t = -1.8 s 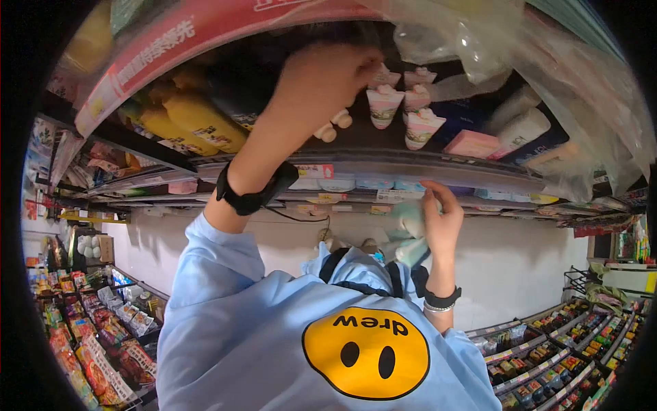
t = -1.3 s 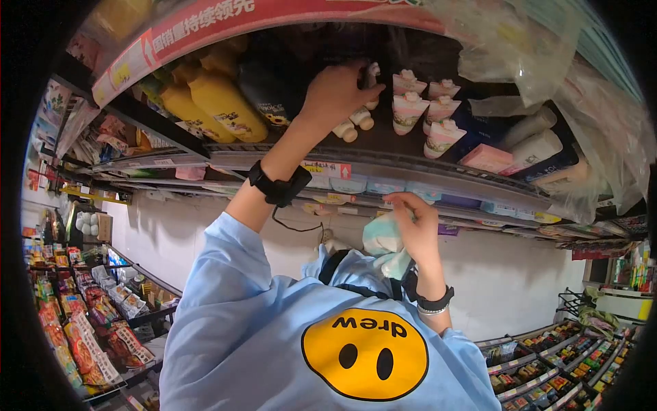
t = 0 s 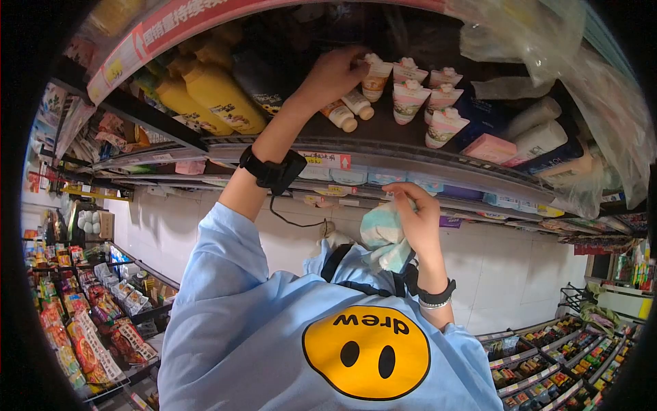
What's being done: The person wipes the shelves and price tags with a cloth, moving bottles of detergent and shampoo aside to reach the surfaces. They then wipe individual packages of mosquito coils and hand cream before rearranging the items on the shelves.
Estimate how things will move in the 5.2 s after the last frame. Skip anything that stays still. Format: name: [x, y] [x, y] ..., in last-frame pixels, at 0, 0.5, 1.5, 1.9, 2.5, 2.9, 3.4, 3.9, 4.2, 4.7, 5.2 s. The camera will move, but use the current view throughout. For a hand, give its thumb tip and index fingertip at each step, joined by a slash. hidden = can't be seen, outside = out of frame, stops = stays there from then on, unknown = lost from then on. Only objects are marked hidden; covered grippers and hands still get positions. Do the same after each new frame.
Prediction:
green and white striped cloth: [386, 235] [382, 220] [413, 163] [414, 165] [364, 173] [364, 177] [358, 200] [362, 218] [367, 223] [363, 229] [361, 227]
white and orange hand cream tube: [357, 104] [357, 104] [348, 95] [351, 117] [352, 113] [361, 126] [359, 133] [367, 99] [372, 92] stops
left hand: [369, 65]/[368, 51] [343, 99]/[339, 85] [346, 107]/[339, 97] [359, 72]/[345, 49] [367, 69]/[358, 62] [361, 65]/[352, 49] [336, 118]/[332, 103] [359, 94]/[352, 71] [371, 85]/[364, 68] [372, 89]/[366, 70] [376, 95]/[368, 72]
right hand: [396, 191]/[388, 190] [388, 167]/[381, 158] [360, 126]/[365, 128] [346, 129]/[368, 123] [357, 136]/[381, 129] [367, 135]/[388, 129] [393, 154]/[396, 154] [395, 156]/[372, 152] [394, 170]/[377, 167] [389, 178]/[375, 176] [384, 178]/[373, 177]

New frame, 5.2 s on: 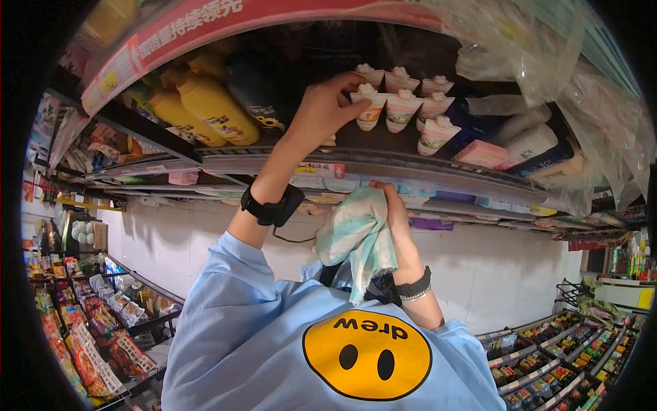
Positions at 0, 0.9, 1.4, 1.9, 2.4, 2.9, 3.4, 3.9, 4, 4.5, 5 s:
green and white striped cloth: [356, 235] [355, 239] [360, 238] [377, 194] [377, 186] [378, 184] [368, 231] [385, 214] [381, 213] [348, 175] [473, 192]
white and orange hand cream tube: [330, 141] [318, 104] [323, 94] [355, 127] [374, 129] stops
left hand: [369, 105]/[361, 82] [337, 126]/[323, 107] [328, 117]/[306, 78] [369, 145]/[342, 107] [372, 149]/[359, 111] [365, 147]/[350, 107] [368, 149]/[354, 107] [312, 161]/[313, 140] [298, 169]/[299, 150] [294, 191]/[299, 164] [284, 182]/[293, 168]
right hand: [378, 186]/[367, 185] [375, 188]/[361, 190] [382, 189]/[369, 189] [376, 154]/[386, 131] [388, 133]/[393, 121] [393, 133]/[394, 124] [391, 190]/[382, 192] [424, 192]/[423, 183] [403, 198]/[416, 188] [315, 189]/[312, 168] [447, 189]/[473, 181]

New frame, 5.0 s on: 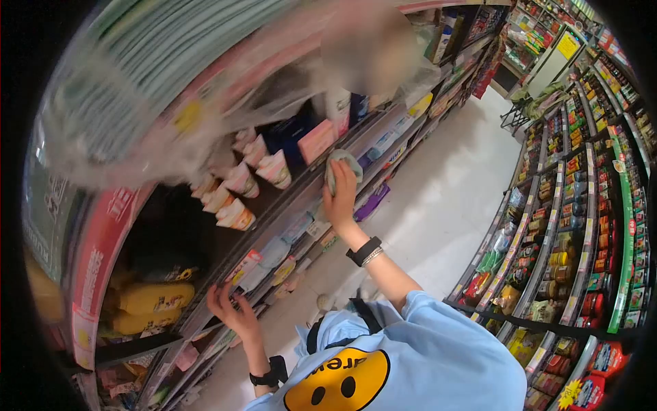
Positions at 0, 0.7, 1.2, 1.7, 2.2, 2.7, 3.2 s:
green and white striped cloth: [343, 167] [422, 104] [428, 75] [441, 67] [457, 69] [446, 77] [410, 98]
left hand: [234, 297]/[228, 284] [378, 202]/[377, 196] [410, 144]/[406, 144] [415, 122]/[412, 122] [428, 91]/[396, 91] [392, 98]/[357, 102] [380, 131]/[362, 119]
right hand: [326, 186]/[333, 162] [422, 105]/[421, 88] [426, 87]/[422, 74] [442, 81]/[438, 65] [455, 69]/[455, 57] [446, 83]/[443, 67] [411, 115]/[402, 95]

